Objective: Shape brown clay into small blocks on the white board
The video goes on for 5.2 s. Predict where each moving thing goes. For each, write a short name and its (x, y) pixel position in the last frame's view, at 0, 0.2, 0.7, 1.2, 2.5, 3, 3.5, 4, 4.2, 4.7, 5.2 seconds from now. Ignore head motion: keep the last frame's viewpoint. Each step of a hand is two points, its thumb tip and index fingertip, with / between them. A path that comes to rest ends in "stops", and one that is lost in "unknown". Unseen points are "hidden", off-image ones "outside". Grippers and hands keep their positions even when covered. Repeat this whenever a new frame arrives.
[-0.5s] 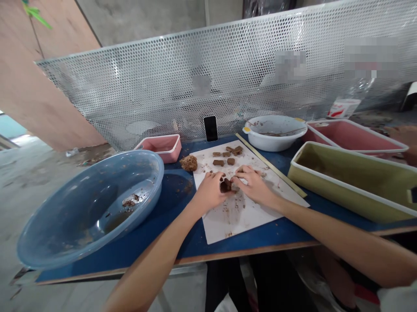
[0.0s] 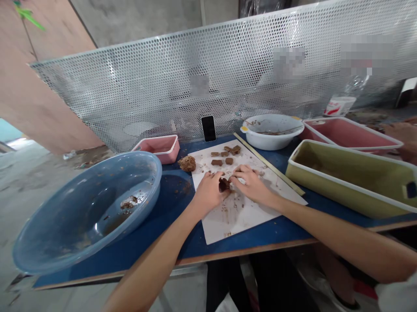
left hand: (228, 191)/(226, 179) (226, 191)/(226, 180) (226, 191)/(228, 177) (226, 192)/(228, 176) (217, 184)/(221, 178) (220, 184)/(221, 179) (224, 185)/(226, 179) stops
right hand: (232, 177)/(231, 185) (231, 178)/(231, 185) (231, 178)/(232, 187) (231, 177)/(231, 185) (308, 151)/(314, 159) (237, 187)/(228, 178) (235, 191)/(226, 183) (236, 194)/(226, 191) (235, 195)/(226, 190) (236, 195)/(226, 190) (236, 195)/(229, 194)

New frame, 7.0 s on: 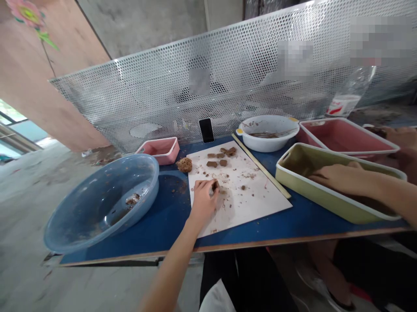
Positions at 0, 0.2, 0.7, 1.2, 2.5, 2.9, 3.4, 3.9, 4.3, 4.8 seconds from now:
left hand: (215, 188)/(218, 182) (215, 188)/(218, 182) (215, 187)/(218, 181) (215, 188)/(218, 181) (215, 188)/(218, 182) (215, 188)/(218, 182) (215, 187)/(218, 182) (205, 190)/(210, 184) (204, 193)/(210, 188) (205, 193)/(212, 190)

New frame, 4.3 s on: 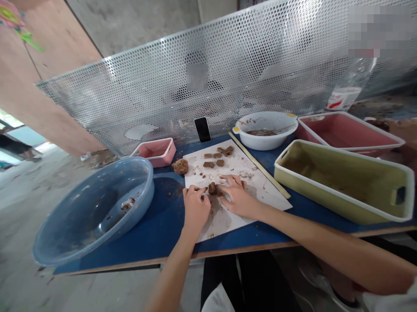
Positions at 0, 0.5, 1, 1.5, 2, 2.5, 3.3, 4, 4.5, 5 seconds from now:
right hand: (221, 197)/(217, 194) (221, 198)/(217, 196) (221, 199)/(216, 195) (222, 198)/(216, 197) (222, 198)/(218, 196) (221, 199)/(213, 191) (223, 198)/(212, 185) (225, 192)/(216, 177) unknown

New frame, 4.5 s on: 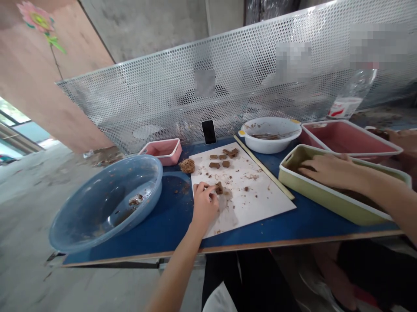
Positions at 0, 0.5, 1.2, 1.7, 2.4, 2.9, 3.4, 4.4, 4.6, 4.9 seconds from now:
left hand: (209, 194)/(218, 189) (210, 193)/(217, 187) (223, 192)/(216, 175) stops

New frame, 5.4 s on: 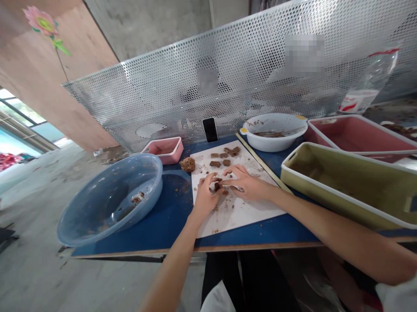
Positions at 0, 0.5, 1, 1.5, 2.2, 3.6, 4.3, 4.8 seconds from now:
left hand: (220, 190)/(218, 174) (220, 189)/(218, 174) (221, 189)/(217, 174) (221, 189)/(217, 174) (210, 194)/(215, 187) (208, 195)/(217, 188) (207, 195)/(218, 190) (217, 192)/(216, 181)

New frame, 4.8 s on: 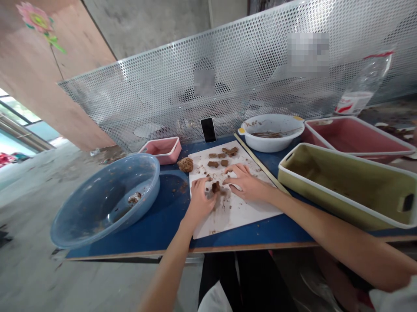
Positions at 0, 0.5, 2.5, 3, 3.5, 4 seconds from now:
left hand: (215, 192)/(213, 182) (216, 193)/(214, 175) (204, 192)/(214, 186) (205, 194)/(215, 188) stops
right hand: (231, 185)/(225, 187) (232, 182)/(227, 183) (295, 151)/(302, 170) (235, 178)/(223, 186) (227, 179)/(218, 190) (225, 180)/(217, 191)

